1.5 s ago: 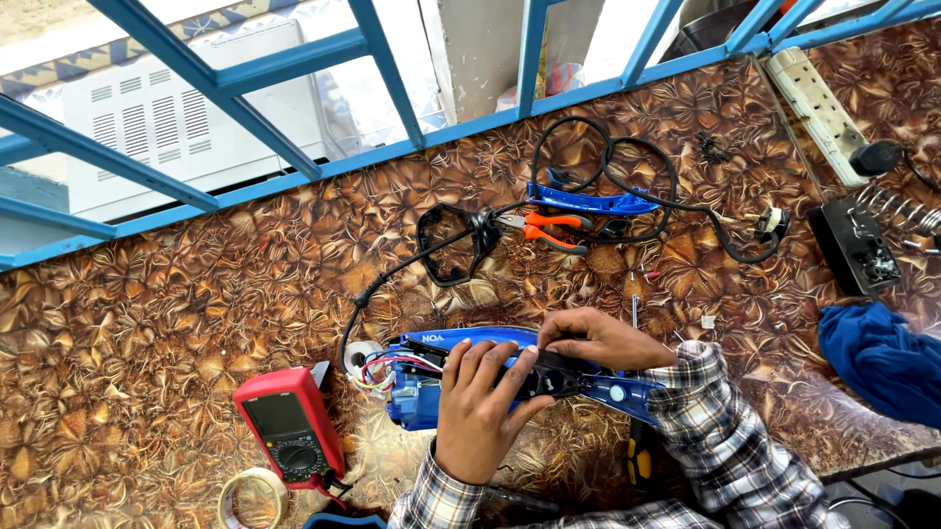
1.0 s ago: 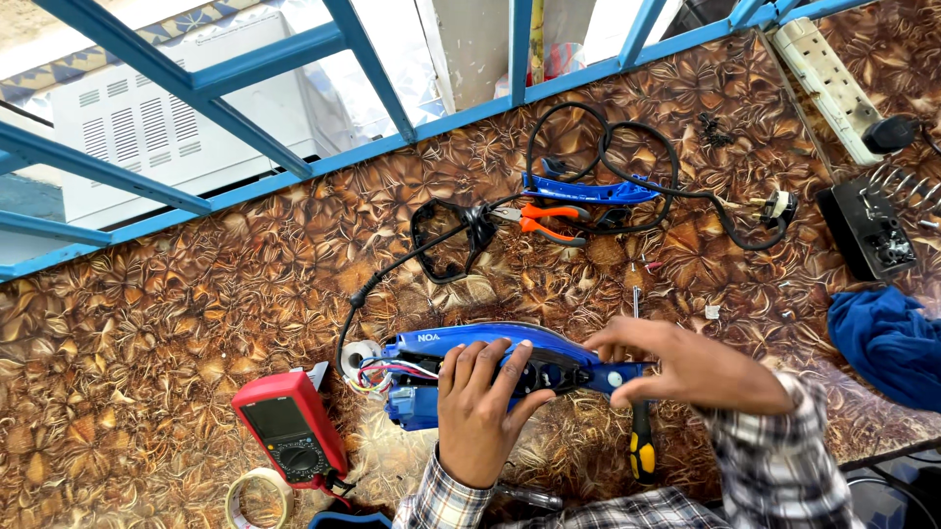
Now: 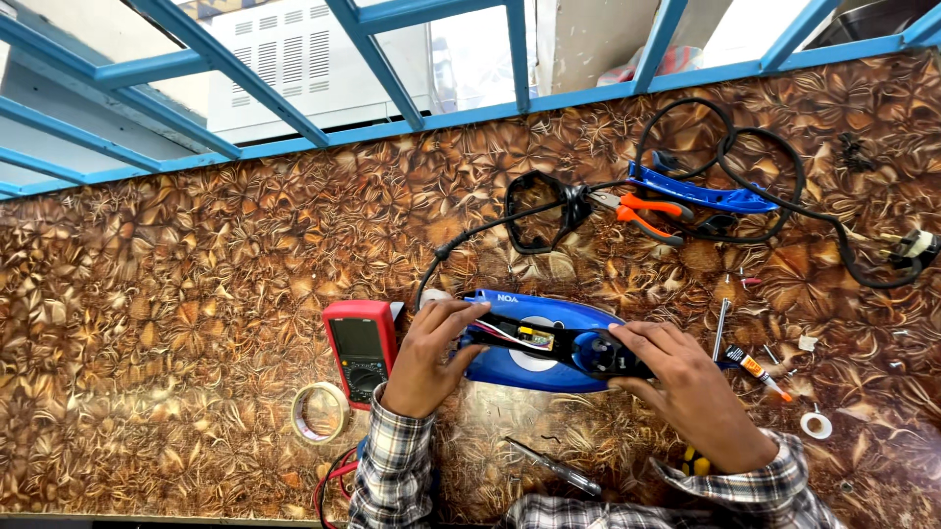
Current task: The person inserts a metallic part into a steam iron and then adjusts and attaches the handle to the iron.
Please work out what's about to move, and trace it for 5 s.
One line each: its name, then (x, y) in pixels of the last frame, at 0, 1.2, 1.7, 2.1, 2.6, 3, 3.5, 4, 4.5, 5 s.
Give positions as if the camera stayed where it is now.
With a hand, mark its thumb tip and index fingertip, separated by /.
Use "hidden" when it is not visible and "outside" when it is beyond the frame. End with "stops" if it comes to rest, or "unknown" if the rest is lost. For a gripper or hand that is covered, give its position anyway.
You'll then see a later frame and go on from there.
blue steam iron with black handle: (556, 344) (575, 341) stops
left hand: (486, 344)/(487, 303) (582, 371)/(577, 324) (581, 375)/(579, 324) (581, 377)/(580, 324) (587, 377)/(585, 325) (588, 374)/(586, 322) (591, 374)/(588, 324) (599, 379)/(594, 323) (611, 385)/(603, 340) (608, 386)/(605, 343)
right hand: (613, 390)/(613, 323) (627, 380)/(622, 324) (629, 386)/(630, 330) (634, 388)/(632, 331) (639, 383)/(633, 329) (636, 380)/(628, 329) (639, 376)/(628, 327) (639, 377)/(629, 328) (637, 376)/(630, 325) (638, 378)/(639, 326)

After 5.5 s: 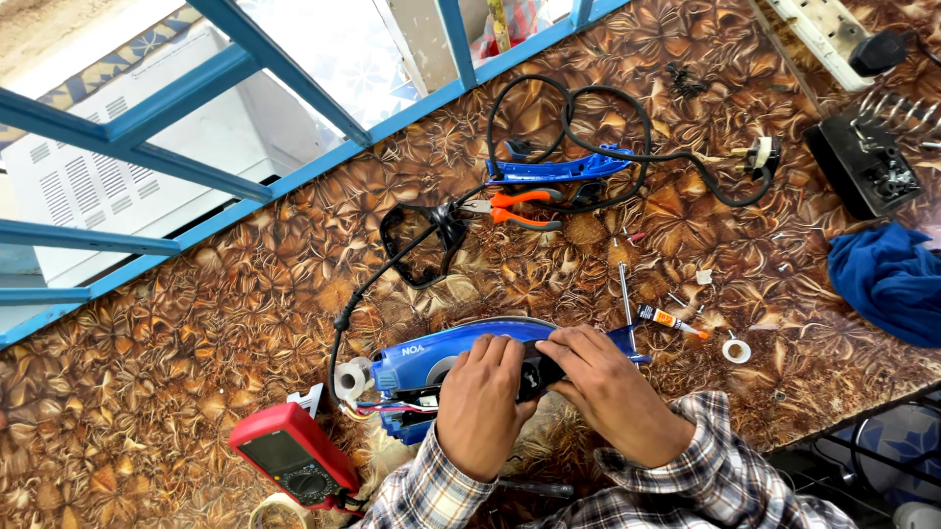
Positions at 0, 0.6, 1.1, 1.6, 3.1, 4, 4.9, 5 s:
blue steam iron with black handle: (488, 369) (496, 375) (498, 384) (493, 393) (479, 395) (489, 380) (486, 370) (487, 370)
left hand: (539, 408)/(517, 371) (543, 407)/(519, 358) (429, 415)/(419, 379) (428, 414)/(420, 399) (486, 427)/(460, 386) (547, 396)/(521, 351) (544, 395)/(519, 343) (542, 394)/(520, 343)
right hand: (552, 387)/(536, 344) (553, 391)/(540, 347) (555, 390)/(544, 352) (557, 386)/(540, 348) (545, 390)/(531, 339) (554, 385)/(530, 337) (566, 351)/(552, 338) (565, 351)/(553, 338)

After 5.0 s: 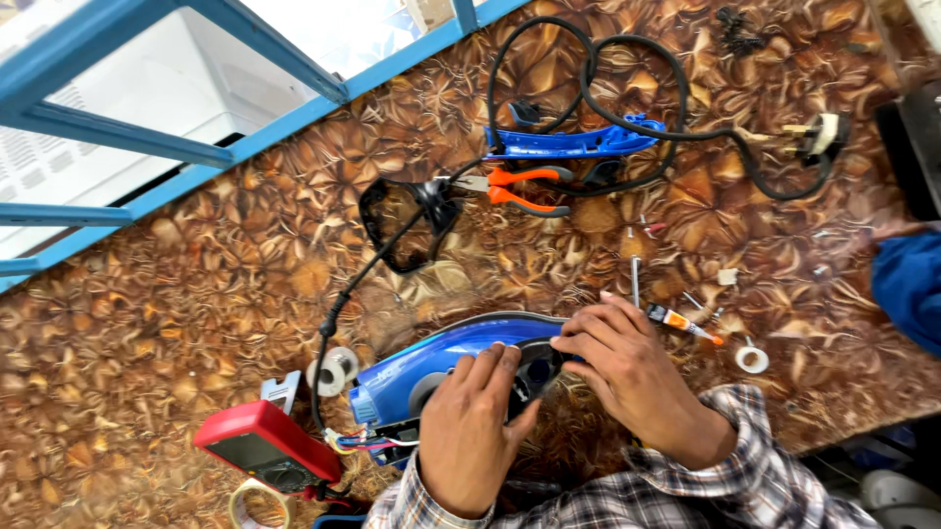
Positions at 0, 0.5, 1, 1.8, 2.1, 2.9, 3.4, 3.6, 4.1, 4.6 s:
right hand: (565, 365)/(552, 349) (598, 409)/(582, 372) (689, 342)/(678, 320) (773, 341)/(765, 318) (746, 334)/(733, 313) (736, 307)/(714, 286) (782, 320)/(764, 298) (774, 324)/(759, 301) (717, 320)/(716, 303) (699, 305)/(702, 299)

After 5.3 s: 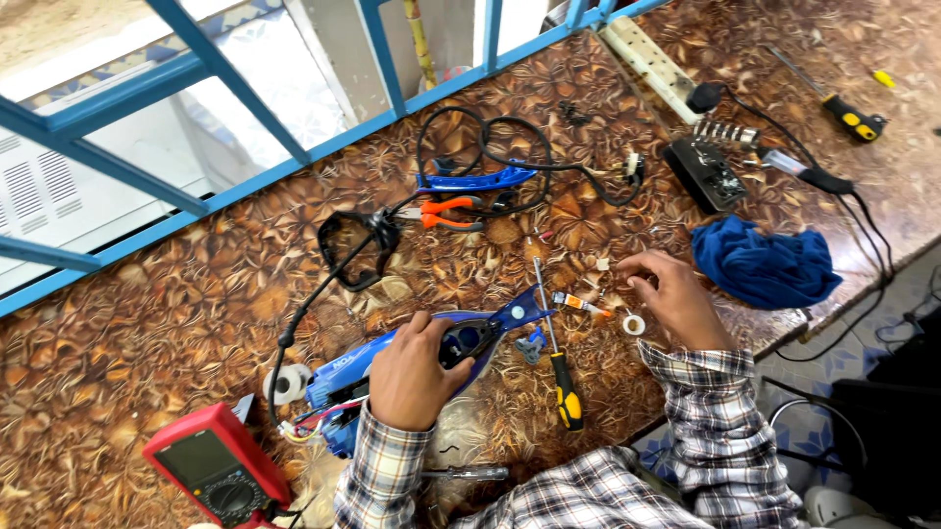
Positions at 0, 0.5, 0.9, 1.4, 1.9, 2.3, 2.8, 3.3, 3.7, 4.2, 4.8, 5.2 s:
blue steam iron with black handle: (419, 363) (418, 362) (421, 359) (421, 354) (412, 349) stops
left hand: (470, 367)/(452, 333) (472, 363)/(451, 327) (473, 362)/(449, 324) (473, 364)/(453, 332) (453, 381)/(406, 318) (415, 384)/(396, 352) (413, 378)/(398, 355) (411, 376)/(396, 354) (406, 377)/(390, 348) (402, 377)/(385, 340) (404, 372)/(390, 338) (414, 379)/(396, 348)
right hand: (633, 281)/(618, 267) (649, 299)/(649, 299) (627, 293)/(627, 291) (479, 357)/(460, 316) stops

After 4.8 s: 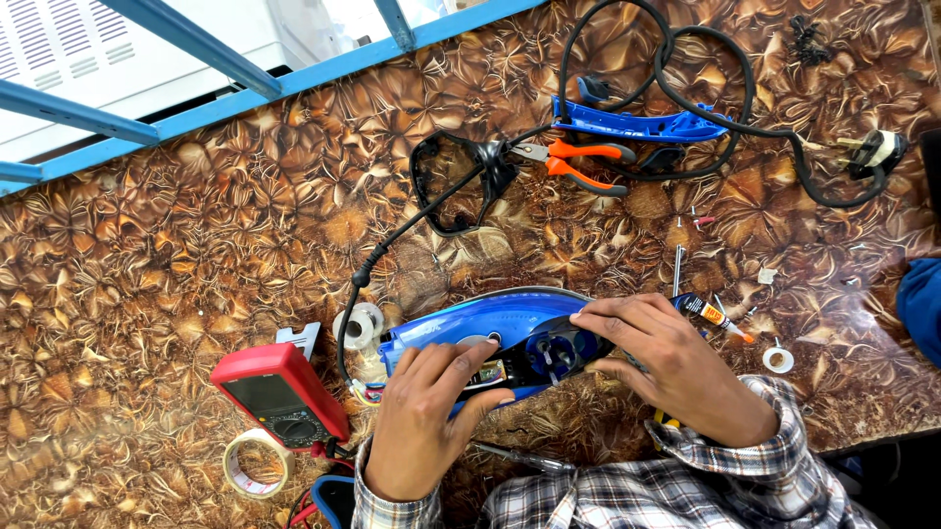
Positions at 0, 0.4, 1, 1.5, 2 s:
left hand: (510, 396)/(496, 342) (519, 403)/(501, 353) (566, 390)/(539, 334) (563, 390)/(535, 332) (559, 395)/(539, 339)
right hand: (592, 370)/(572, 320) (586, 368)/(571, 322) (599, 368)/(584, 323) (770, 335)/(773, 323) (703, 298)/(718, 299)

